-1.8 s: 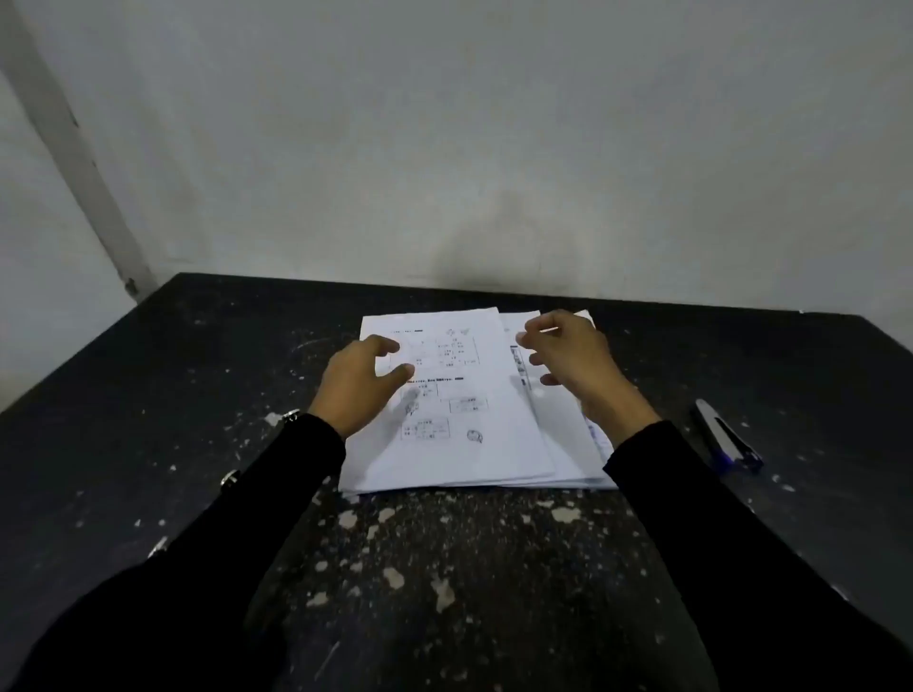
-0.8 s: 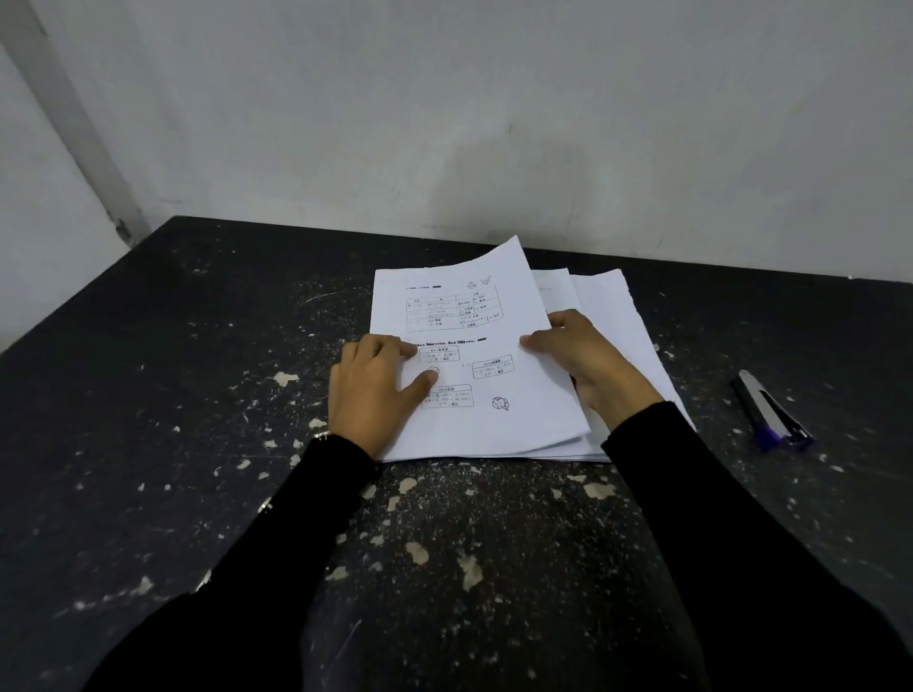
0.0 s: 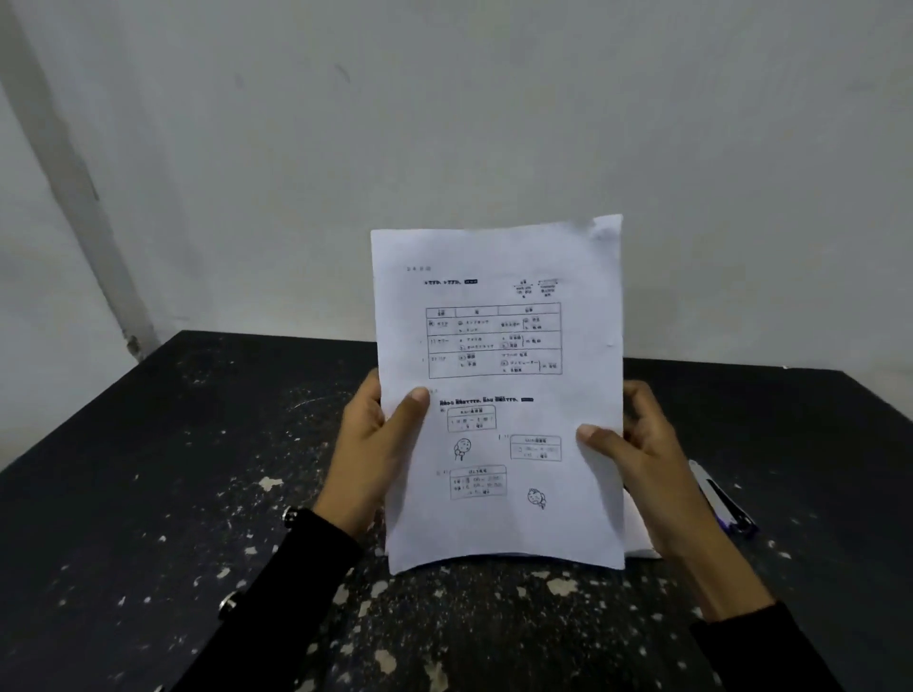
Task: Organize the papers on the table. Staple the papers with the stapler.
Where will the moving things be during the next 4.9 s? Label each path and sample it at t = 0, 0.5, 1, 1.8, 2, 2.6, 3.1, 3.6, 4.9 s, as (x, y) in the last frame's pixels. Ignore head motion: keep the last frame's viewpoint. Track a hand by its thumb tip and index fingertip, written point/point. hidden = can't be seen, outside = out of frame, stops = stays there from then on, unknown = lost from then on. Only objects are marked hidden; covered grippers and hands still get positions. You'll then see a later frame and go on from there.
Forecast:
paper stack with printed tables: (499, 397) (533, 447) (540, 453) (541, 571) (536, 587) (536, 594) (539, 590) (527, 572) (523, 567)
silver and purple stapler: (722, 501) (722, 501) (722, 501) (722, 501) (722, 501) (702, 485) (581, 403) (509, 392) (502, 399)
left hand: (424, 393)/(427, 364) (447, 446)/(439, 413) (442, 437)/(442, 417) (464, 427)/(474, 425) (463, 441)/(481, 437) (466, 448)/(486, 442) (469, 450)/(484, 452) (469, 441)/(484, 442) (477, 444)/(485, 455)
right hand: (580, 423)/(589, 392) (616, 477)/(634, 434) (626, 458)/(642, 425) (624, 534)/(614, 523) (662, 501)/(669, 503) (703, 489)/(721, 487) (579, 405)/(574, 390) (504, 399)/(508, 377) (494, 403)/(492, 386)

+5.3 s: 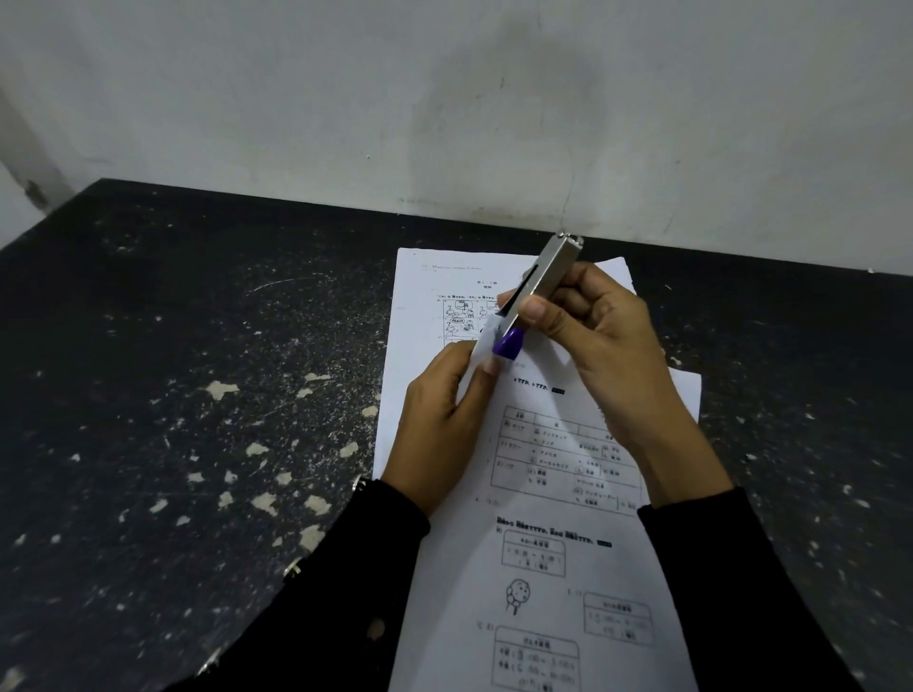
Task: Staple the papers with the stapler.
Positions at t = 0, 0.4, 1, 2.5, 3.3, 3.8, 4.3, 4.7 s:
paper stack with printed tables: (556, 525) (554, 528) (553, 532) (558, 535) (554, 540) (559, 573) stops
silver and purple stapler: (536, 295) (537, 292) (540, 290) (584, 272) (590, 320) (659, 423) (663, 447) (664, 444)
left hand: (500, 355)/(502, 359) (508, 348)/(506, 325) (507, 354)/(506, 329) (500, 362)/(477, 326) (503, 370)/(491, 351) (494, 407)/(507, 409) (517, 408)/(511, 422) (511, 421)/(529, 408)
right hand: (524, 299)/(525, 274) (522, 298)/(523, 272) (524, 297)/(523, 271) (585, 264)/(567, 252) (528, 343)/(553, 328) (594, 366)/(604, 385) (586, 401)/(632, 413) (587, 398)/(622, 406)

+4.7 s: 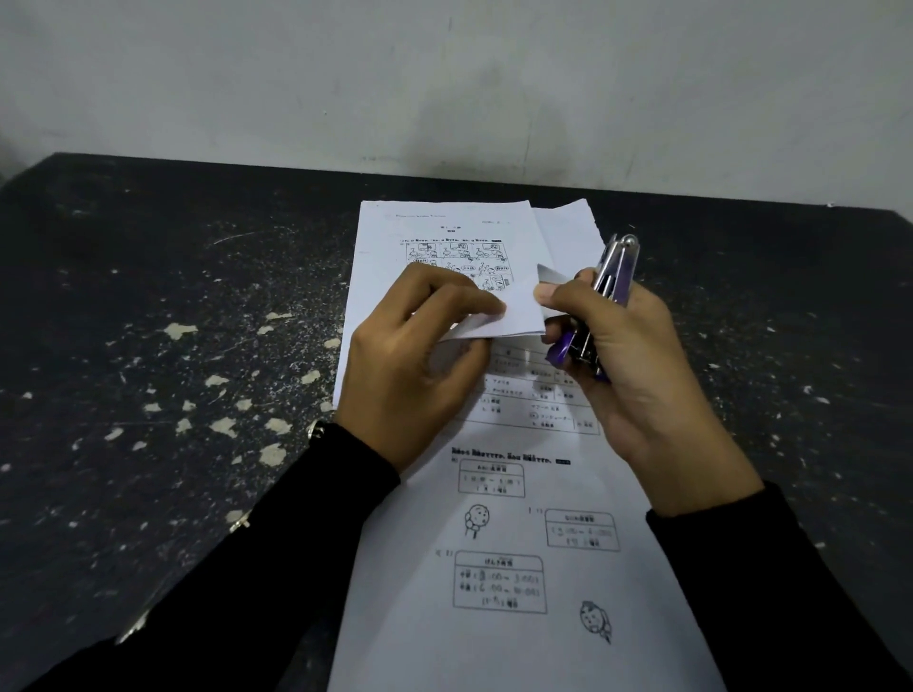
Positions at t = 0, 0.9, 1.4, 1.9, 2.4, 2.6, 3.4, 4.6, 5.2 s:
paper stack with printed tables: (519, 465) (511, 457) (502, 454) (503, 456) (508, 462) (515, 462) (536, 490) (542, 497) (525, 470)
silver and purple stapler: (601, 301) (486, 334) (486, 317) (486, 318) (496, 326) (506, 328) (803, 515) (777, 425) (540, 204)
left hand: (464, 323)/(481, 309) (452, 277)/(473, 268) (457, 279)/(472, 271) (456, 281)/(469, 274) (445, 279)/(457, 269) (441, 282)/(459, 272) (450, 296)/(460, 293) (454, 303)/(463, 293) (434, 277)/(447, 269)
right hand: (535, 290)/(569, 293) (476, 286)/(478, 274) (481, 287)/(481, 260) (483, 288)/(484, 255) (488, 284)/(483, 262) (498, 286)/(491, 261) (765, 471)/(748, 452) (758, 405)/(724, 421) (550, 185)/(545, 167)

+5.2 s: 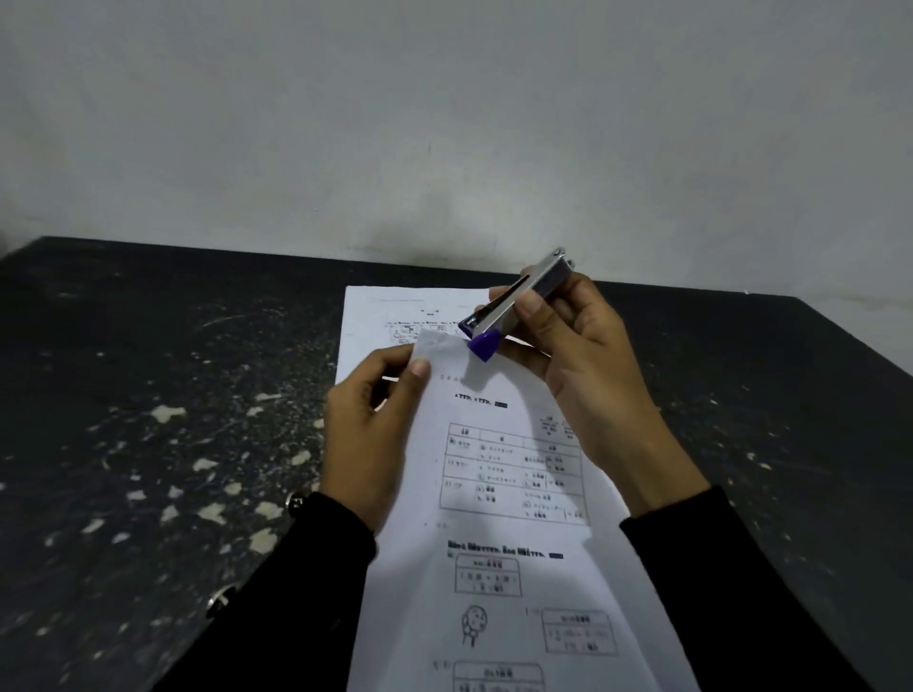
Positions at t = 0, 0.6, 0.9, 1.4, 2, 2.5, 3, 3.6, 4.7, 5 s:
paper stack with printed tables: (511, 542) (494, 522) (491, 524) (492, 527) (492, 528) (488, 534) (477, 514) (474, 511) (441, 388) (474, 247)
silver and purple stapler: (515, 304) (470, 303) (467, 302) (465, 305) (468, 305) (531, 339) (518, 366) (516, 372) (618, 331) (707, 235)
left hand: (422, 361)/(434, 354) (421, 352)/(430, 341) (428, 359)/(416, 344) (444, 357)/(435, 327) (445, 378)/(415, 307) (436, 371)/(426, 365) (412, 383)/(423, 368) (412, 377)/(421, 360) (323, 232)/(333, 211) (346, 98)/(326, 45)
right hand: (524, 291)/(517, 274) (471, 301)/(465, 276) (470, 299)/(464, 274) (462, 303)/(457, 282) (464, 299)/(459, 279) (502, 294)/(498, 312) (465, 366)/(495, 351) (465, 360)/(492, 352) (565, 328)/(601, 320) (624, 231)/(670, 242)

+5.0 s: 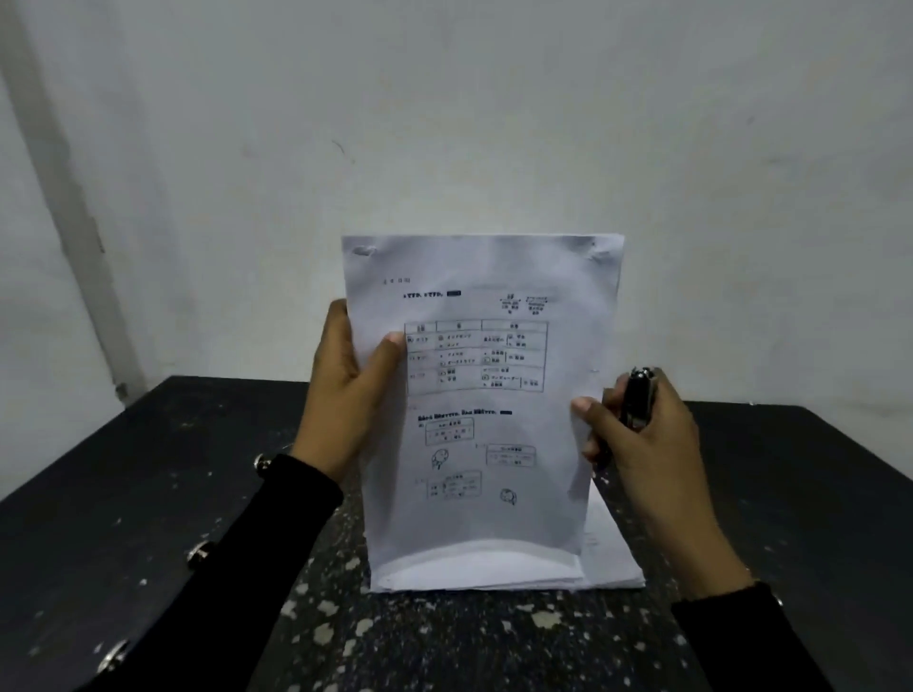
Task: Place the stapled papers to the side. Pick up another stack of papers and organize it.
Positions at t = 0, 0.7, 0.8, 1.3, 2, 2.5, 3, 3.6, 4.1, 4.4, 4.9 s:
paper stack with printed tables: (478, 414) (493, 416) (519, 410) (658, 437) (676, 458) (672, 452) (684, 452) stops
paper stack with comic panels: (471, 571) (471, 571) (471, 571) (471, 571) (471, 571) (471, 571) (471, 571) (466, 482) (470, 483) (470, 483) (474, 433)
silver and purple stapler: (635, 404) (621, 441) (638, 424) (752, 434) (747, 443) (737, 436) (602, 452) (565, 475) (557, 477) (557, 479) (573, 443)
left hand: (399, 336)/(390, 314) (409, 411)/(415, 411) (431, 404)/(437, 403) (596, 427)/(589, 420) (609, 451)/(595, 439) (608, 428)/(590, 421) (465, 440)/(452, 431) (404, 468)/(383, 481) (404, 470)/(382, 482) (404, 464)/(388, 476) (410, 411)/(417, 410)
right hand: (581, 398)/(610, 408) (586, 431)/(596, 420) (603, 419)/(608, 408) (728, 435)/(730, 427) (738, 451)/(745, 454) (721, 439)/(725, 442) (585, 449)/(583, 451) (548, 468)/(548, 471) (538, 475)/(537, 473) (535, 475)/(530, 473) (550, 436)/(556, 438)

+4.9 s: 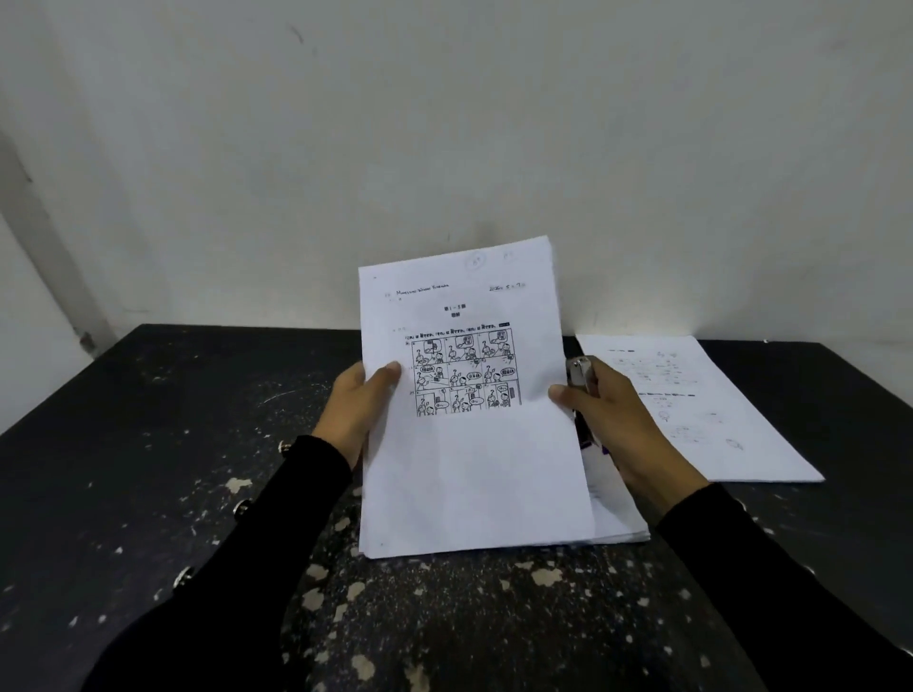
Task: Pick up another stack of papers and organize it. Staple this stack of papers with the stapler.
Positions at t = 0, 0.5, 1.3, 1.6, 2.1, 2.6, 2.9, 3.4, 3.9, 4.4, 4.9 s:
paper stack with comic panels: (468, 399) (485, 346) (491, 345) (491, 341) (490, 340) (499, 343) (497, 343) (508, 414) (494, 494) stops
silver and purple stapler: (579, 397) (609, 374) (637, 324) (629, 323) (627, 326) (633, 331) (630, 335) (672, 374) (640, 431) (542, 353) (475, 306)
left hand: (398, 364)/(407, 362) (402, 323)/(402, 309) (388, 268)/(398, 279) (391, 264)/(400, 277) (389, 261)/(394, 288) (398, 267)/(404, 281) (401, 265)/(405, 281) (413, 261)/(411, 289) (417, 367)/(431, 370) (412, 381)/(428, 373) (419, 387)/(432, 383)
right hand: (554, 388)/(560, 391) (577, 356)/(577, 348) (603, 305)/(603, 301) (596, 307)/(597, 310) (596, 305)/(596, 312) (603, 313)/(605, 325) (601, 314)/(607, 334) (625, 345)/(647, 371) (611, 387)/(596, 407) (548, 318)/(542, 313) (470, 305)/(486, 267)

